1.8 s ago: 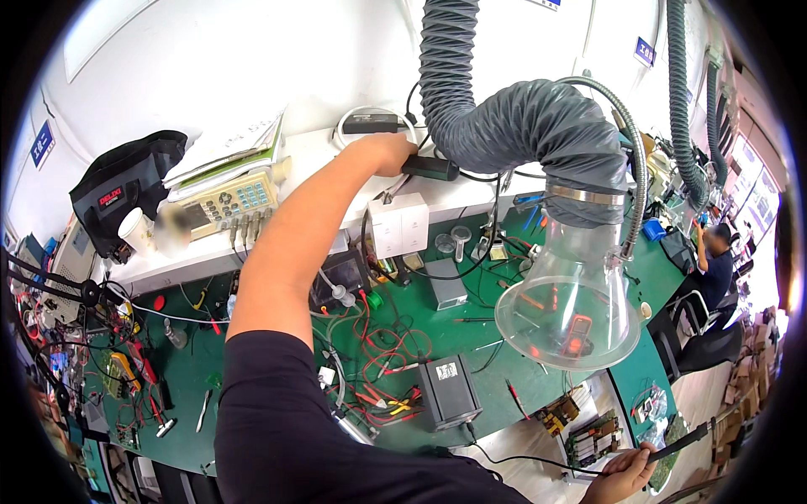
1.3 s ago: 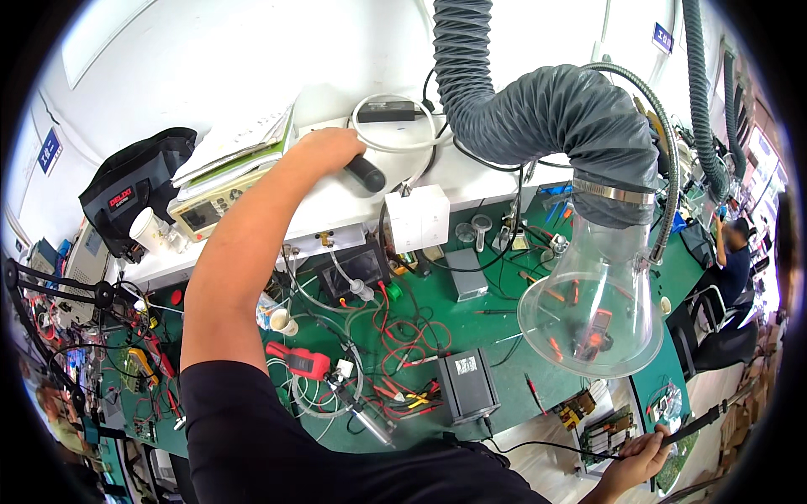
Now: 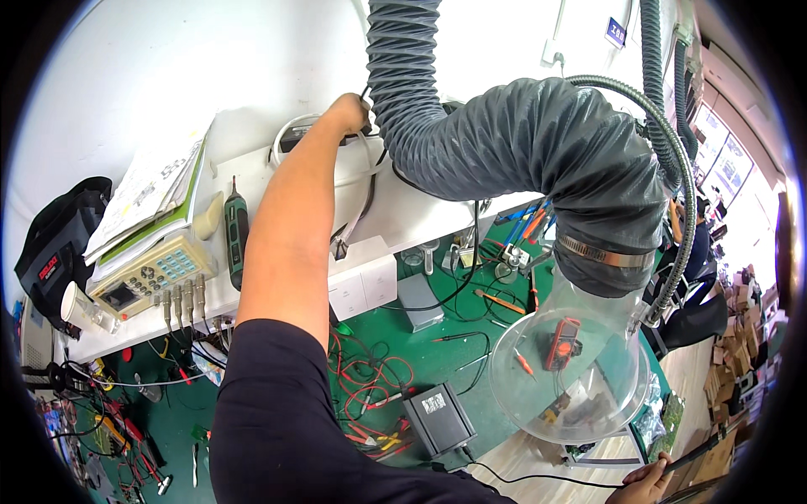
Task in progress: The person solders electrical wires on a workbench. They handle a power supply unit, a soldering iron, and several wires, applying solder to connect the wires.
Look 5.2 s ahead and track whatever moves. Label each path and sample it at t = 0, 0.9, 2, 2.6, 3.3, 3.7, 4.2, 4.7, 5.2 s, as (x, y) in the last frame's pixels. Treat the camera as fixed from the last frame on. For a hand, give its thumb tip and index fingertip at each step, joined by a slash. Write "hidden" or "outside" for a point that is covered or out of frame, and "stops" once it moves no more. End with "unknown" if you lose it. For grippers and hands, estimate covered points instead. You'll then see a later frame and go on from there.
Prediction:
soldering iron with black handle: (704, 447) (697, 440) (695, 438) (694, 441) (697, 444) (698, 441) (692, 437) (691, 435) (694, 430)
black power cord with plug: (373, 129) (378, 140) (391, 149) (407, 162) (404, 211) (414, 225) (402, 225) (406, 226) (410, 222)
coiled white cable: (330, 146) (337, 155) (345, 111) (349, 111) (343, 140) (343, 140) (379, 145) (537, 180) (537, 180)
left hand: (366, 117)/(363, 116) (365, 94)/(367, 109) (370, 147)/(385, 136) (387, 168)/(389, 156) (377, 218)/(391, 202) (416, 206)/(409, 218) (415, 210)/(369, 173) (414, 212)/(387, 207) (410, 202)/(396, 192)
right hand: (661, 462)/(658, 455) (662, 454)/(659, 446) (664, 452)/(662, 444) (664, 454)/(661, 446) (667, 458)/(664, 450) (668, 458)/(664, 451) (666, 452)/(662, 446) (668, 449)/(664, 442) (668, 446)/(664, 438)

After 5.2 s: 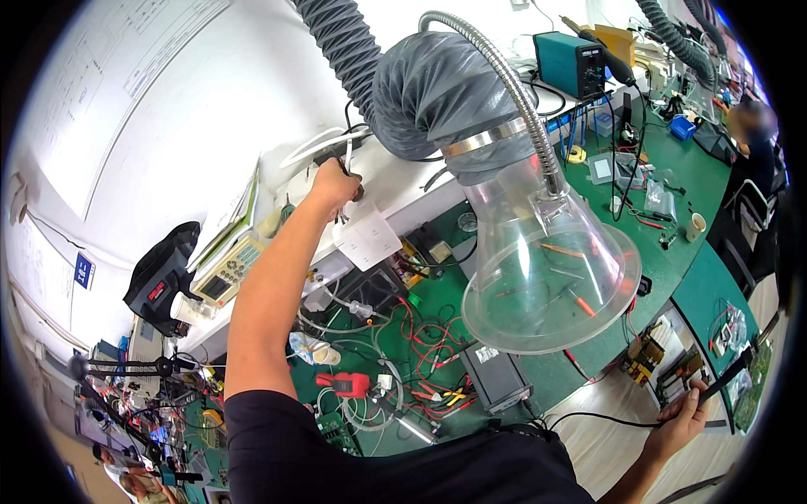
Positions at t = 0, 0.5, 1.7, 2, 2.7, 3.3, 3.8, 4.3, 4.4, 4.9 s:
soldering iron with black handle: (734, 369) (734, 370) (734, 363) (735, 361) (737, 355) (734, 359) (718, 371) (631, 370) (608, 372) (622, 359)
black power cord with plug: (356, 190) (349, 176) (318, 184) (319, 199) (291, 245) (274, 320) (302, 391) (473, 450) (505, 445) (585, 417)
left hand: (357, 178)/(350, 175) (343, 187)/(351, 171) (329, 173)/(314, 186) (310, 152)/(314, 168) (287, 224)/(291, 216) (253, 298)/(248, 268) (310, 450)/(310, 420) (485, 479)/(480, 466) (523, 457)/(512, 445) (581, 431)/(581, 417)
right hand: (697, 391)/(694, 380) (697, 393)/(693, 382) (696, 386)/(693, 374) (697, 386)/(692, 376) (696, 385)/(692, 374) (697, 386)/(691, 377) (678, 387)/(674, 373) (599, 393)/(591, 384) (581, 400)/(573, 391) (597, 395)/(603, 383)

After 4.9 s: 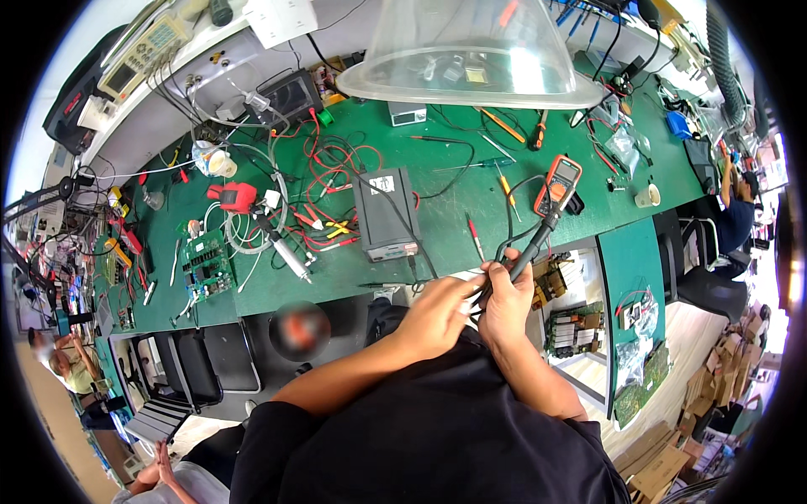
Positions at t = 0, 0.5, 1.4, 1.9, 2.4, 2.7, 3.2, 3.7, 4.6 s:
black soldering station power unit: (387, 214) (387, 214) (389, 196) (382, 195) (462, 215) (547, 282) (649, 385) (664, 435) (661, 484)
soldering iron with black handle: (542, 232) (582, 231) (576, 249) (602, 256) (678, 336) (688, 443) (681, 501) outside hidden
black power cord with plug: (473, 287) (507, 284) (500, 286) (518, 281) (583, 320) (632, 411) (661, 483) outside outside
left hand: (462, 304)/(467, 282) (430, 211)/(364, 193) (424, 200)/(373, 165) (408, 186)/(368, 151) (477, 184)/(487, 196) (589, 258)/(592, 274) (689, 387)/(685, 387) (693, 423)/(687, 429) (676, 491)/(673, 490)
right hand: (496, 264)/(508, 253) (539, 255)/(548, 248) (522, 270)/(536, 263) (542, 272)/(556, 266) (623, 328)/(634, 326) (659, 428)/(663, 428) (671, 497)/(675, 494) outside outside

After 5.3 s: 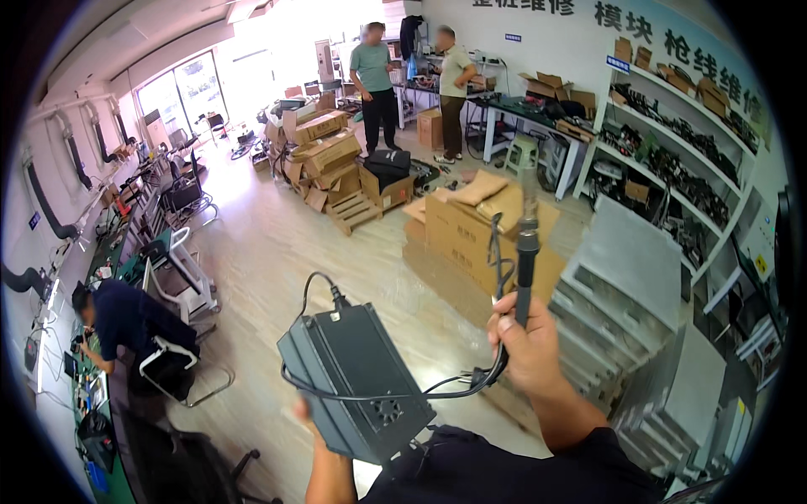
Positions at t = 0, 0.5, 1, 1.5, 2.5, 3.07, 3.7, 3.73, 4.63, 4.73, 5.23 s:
black soldering station power unit: (357, 382) (298, 160) (327, 99) (357, 81) (412, 74) (418, 71) (416, 59) (416, 59) (405, 56) stops
soldering iron with black handle: (526, 252) (361, 111) (366, 82) (386, 71) (427, 62) (429, 60) (424, 50) (423, 49) (415, 44) stops
black power cord with plug: (479, 382) (339, 141) (347, 95) (368, 78) (421, 63) (430, 63) (427, 52) (426, 52) (413, 48) (412, 47) (405, 47)
left hand: (295, 397)/(326, 355) (272, 162)/(287, 154) (312, 97)/(322, 94) (345, 78)/(354, 78) (401, 70)/(408, 72) (408, 68)/(414, 68) (410, 58)/(413, 58) (410, 57)/(412, 58) (401, 55)/(402, 56) (399, 54)/(401, 54) (394, 54)/(397, 55)
right hand: (499, 317)/(498, 304) (350, 128)/(349, 127) (355, 90)/(356, 91) (377, 76)/(378, 76) (425, 63)/(424, 63) (431, 63)/(430, 62) (426, 52)/(425, 51) (426, 51)/(425, 51) (414, 48)/(413, 47) (412, 47)/(412, 47) (407, 47)/(407, 47)

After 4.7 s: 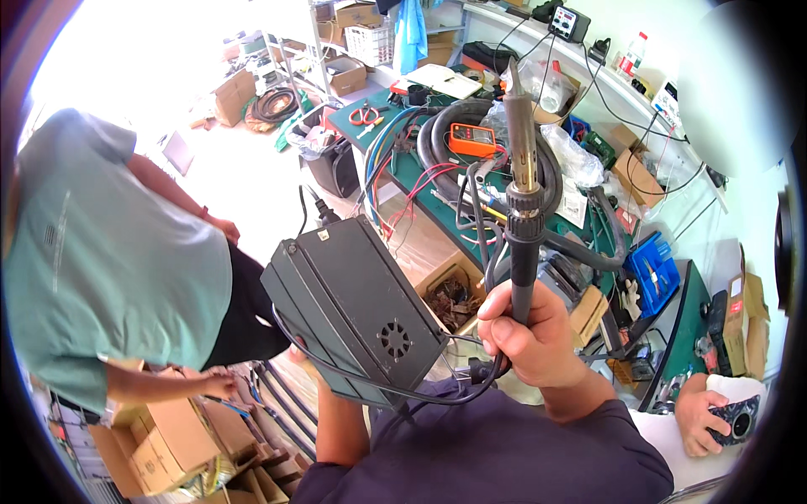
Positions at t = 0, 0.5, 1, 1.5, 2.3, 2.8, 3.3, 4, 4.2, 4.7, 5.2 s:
black soldering station power unit: (353, 309) (342, 182) (353, 112) (313, 80) (325, 94) (340, 93) (355, 91) (361, 90) stops
soldering iron with black handle: (525, 214) (435, 67) (418, 31) (378, 32) (377, 46) (398, 48) (410, 55) (411, 54) (414, 53) (407, 49) (399, 46)
black power cord with plug: (479, 378) (376, 125) (367, 56) (348, 32) (349, 47) (366, 47) (378, 51) (378, 50) (376, 52) (369, 52) (358, 87)
left hand: (292, 348)/(321, 296) (282, 147)/(320, 136) (318, 73)/(343, 75) (310, 46)/(322, 54) (330, 58)/(327, 64) (353, 75)/(346, 58) (368, 78)/(365, 58) (374, 77)/(371, 58) (376, 77)/(372, 57) (355, 76)/(352, 70) (361, 107)/(356, 105)
right hand: (493, 326)/(485, 311) (402, 108)/(400, 102) (391, 48)/(392, 48) (357, 35)/(358, 34) (360, 49)/(361, 49) (379, 49)/(380, 51) (389, 54)/(390, 55) (392, 52)/(392, 55) (391, 53)/(391, 56) (385, 52)/(386, 55) (378, 52)/(380, 54)

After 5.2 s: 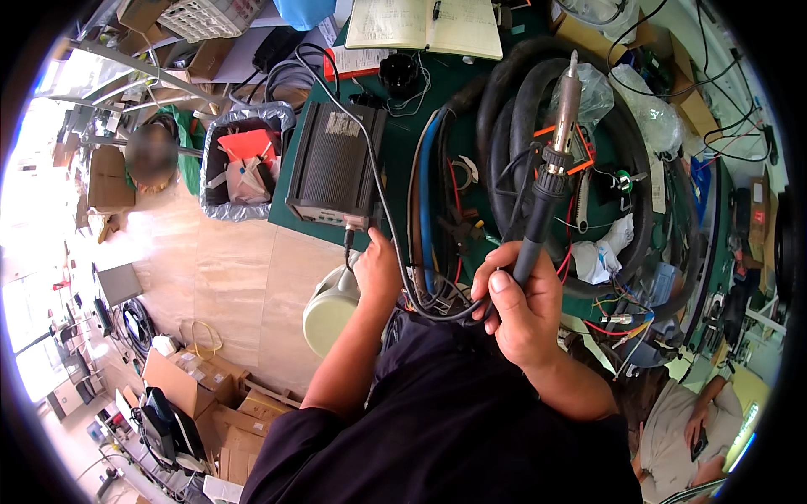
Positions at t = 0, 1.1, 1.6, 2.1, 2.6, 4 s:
soldering iron with black handle: (549, 189) (623, 248) (741, 409) hidden hidden hidden
black power cord with plug: (435, 312) (540, 320) (589, 277) (599, 241) (587, 275) (505, 264)
left hand: (393, 239)/(373, 230) (515, 330)/(537, 293) (583, 281)/(582, 266) (599, 245)/(584, 234) (586, 288)/(582, 260) (506, 278)/(494, 262)
right hand: (496, 273)/(492, 259) (581, 319)/(579, 297) (718, 434)/(720, 406) unknown

